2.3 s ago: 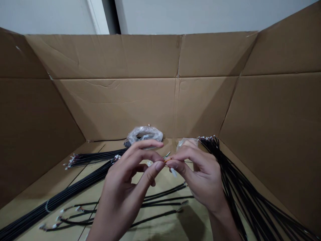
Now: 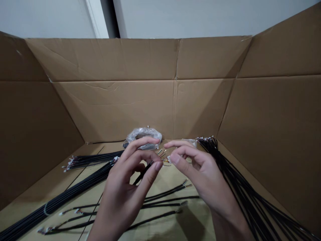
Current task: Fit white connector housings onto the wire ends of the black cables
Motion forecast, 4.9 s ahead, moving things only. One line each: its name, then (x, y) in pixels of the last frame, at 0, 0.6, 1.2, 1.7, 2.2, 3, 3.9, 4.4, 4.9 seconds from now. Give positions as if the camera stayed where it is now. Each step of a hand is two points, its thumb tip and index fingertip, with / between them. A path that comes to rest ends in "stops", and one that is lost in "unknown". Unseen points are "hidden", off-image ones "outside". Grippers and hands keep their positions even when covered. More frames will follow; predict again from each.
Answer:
black cable with coloured wire ends and white connector: (141, 175) (142, 174) (149, 166) (148, 166) (148, 166) (146, 165) (146, 165) (139, 173) (145, 169)
left hand: (157, 159)/(160, 168) (157, 160)/(161, 165) (157, 162)/(163, 162) (157, 159)/(164, 159) (155, 159)/(163, 160) (154, 158)/(162, 158) (154, 158)/(160, 160) (152, 158)/(156, 163) (155, 162)/(156, 173)
right hand: (167, 154)/(167, 163) (169, 154)/(172, 164) (170, 155)/(166, 150) (169, 151)/(166, 152) (169, 151)/(166, 160) (167, 152)/(166, 161) (164, 154)/(162, 166) (166, 160)/(162, 165) (169, 151)/(168, 154)

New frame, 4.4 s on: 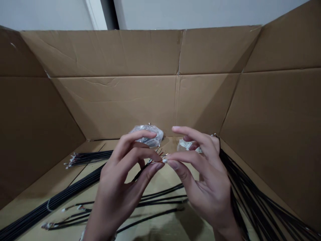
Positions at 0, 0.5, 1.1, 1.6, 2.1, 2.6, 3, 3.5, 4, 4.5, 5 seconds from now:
black cable with coloured wire ends and white connector: (140, 173) (147, 168) (151, 165) (151, 166) (140, 165) (137, 176) (140, 168) (137, 163) (143, 163) (147, 167) (149, 172)
left hand: (155, 157)/(159, 162) (157, 161)/(159, 173) (161, 163)/(163, 172) (160, 164)/(160, 176) (152, 146)/(150, 154) (155, 147)/(154, 150) (157, 157)/(152, 146) (152, 150)/(144, 142) (154, 152)/(163, 154) (161, 154)/(166, 159) (164, 160)/(171, 163)
right hand: (169, 159)/(165, 164) (174, 149)/(172, 153) (167, 155)/(163, 154) (169, 155)/(168, 155) (162, 152)/(162, 158) (164, 149)/(163, 156) (166, 148)/(165, 156) (159, 157)/(159, 164) (172, 150)/(170, 157) (177, 146)/(176, 143) (172, 146)/(172, 154)

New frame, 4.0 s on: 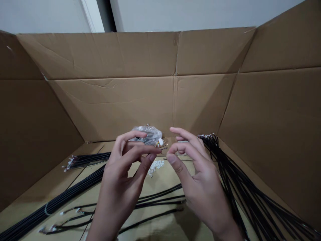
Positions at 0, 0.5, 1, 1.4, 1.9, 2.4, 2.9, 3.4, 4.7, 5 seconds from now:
black cable with coloured wire ends and white connector: (140, 164) (144, 169) (146, 173) (146, 172) (146, 173) (147, 170) (142, 178) (145, 182) (148, 174) (149, 173)
left hand: (151, 153)/(160, 155) (158, 155)/(163, 160) (161, 161)/(168, 164) (160, 157)/(167, 160) (158, 160)/(165, 162) (160, 162)/(166, 163) (159, 164)/(166, 171) (162, 170)/(168, 178) unknown
right hand: (168, 151)/(167, 157) (174, 147)/(173, 144) (169, 147)/(169, 155) (171, 144)/(171, 144) (168, 157)/(172, 160) (170, 162)/(169, 170) (175, 154)/(177, 166) (170, 159)/(171, 162) (172, 158)/(176, 165) (172, 159)/(177, 166)

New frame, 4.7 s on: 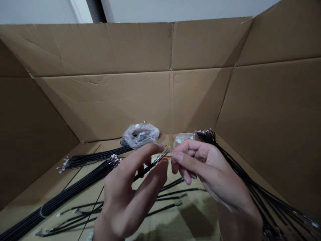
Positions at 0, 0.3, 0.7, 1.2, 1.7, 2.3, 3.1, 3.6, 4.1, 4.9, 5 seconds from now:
black cable with coloured wire ends and white connector: (142, 173) (143, 172) (142, 173) (140, 174) (140, 175) (139, 176) (139, 171) (133, 166) (132, 176) (144, 170) (145, 169)
right hand: (167, 155)/(171, 161) (167, 156)/(173, 163) (167, 155)/(172, 162) (168, 158)/(174, 161) (166, 161)/(173, 163) (166, 158)/(168, 165) (161, 155)/(163, 160) (154, 155)/(155, 163) (159, 158)/(164, 162) (164, 152)/(169, 162) (164, 152)/(170, 163)

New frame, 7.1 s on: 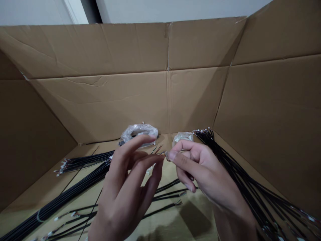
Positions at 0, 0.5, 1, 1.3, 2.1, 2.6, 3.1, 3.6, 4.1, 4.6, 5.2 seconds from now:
black cable with coloured wire ends and white connector: (143, 164) (141, 167) (140, 166) (140, 167) (133, 182) (134, 187) (134, 172) (136, 174) (131, 177) (135, 178) (134, 185)
left hand: (149, 161)/(160, 161) (148, 159)/(159, 158) (149, 159)/(159, 159) (150, 158)/(158, 157) (150, 162)/(159, 168) (154, 165)/(164, 173) (145, 160)/(151, 166) (146, 161)/(153, 168) (133, 152)/(136, 157) (139, 153)/(139, 156) (148, 152)/(145, 162)
right hand: (162, 151)/(171, 164) (162, 149)/(168, 161) (161, 148)/(167, 164) (161, 148)/(167, 165) (163, 155)/(165, 163) (158, 156)/(165, 160) (159, 142)/(155, 155) (156, 146)/(154, 161) (146, 149)/(146, 159) (161, 136)/(158, 150) (223, 114)/(218, 160)

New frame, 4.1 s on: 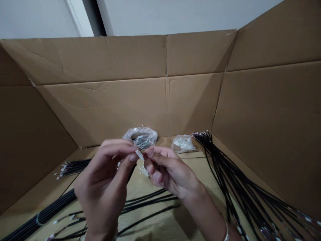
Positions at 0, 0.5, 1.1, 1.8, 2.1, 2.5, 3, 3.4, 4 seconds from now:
black cable with coloured wire ends and white connector: (131, 173) (135, 173) (135, 180) (129, 179) (126, 177) (125, 179) (129, 180) (128, 180) (130, 172)
left hand: (134, 151)/(136, 155) (139, 152)/(139, 154) (147, 151)/(145, 160) (141, 149)/(138, 159) (137, 149)/(134, 157) (140, 149)/(133, 148) (143, 150)/(136, 147) (141, 149)/(133, 146) (146, 152)/(152, 151)
right hand: (145, 148)/(145, 158) (159, 137)/(156, 150) (210, 116)/(211, 158) (196, 120)/(166, 112) (195, 120)/(162, 112) (148, 149)/(146, 149) (157, 148)/(151, 148) (151, 149)/(153, 151) (153, 147)/(154, 153)

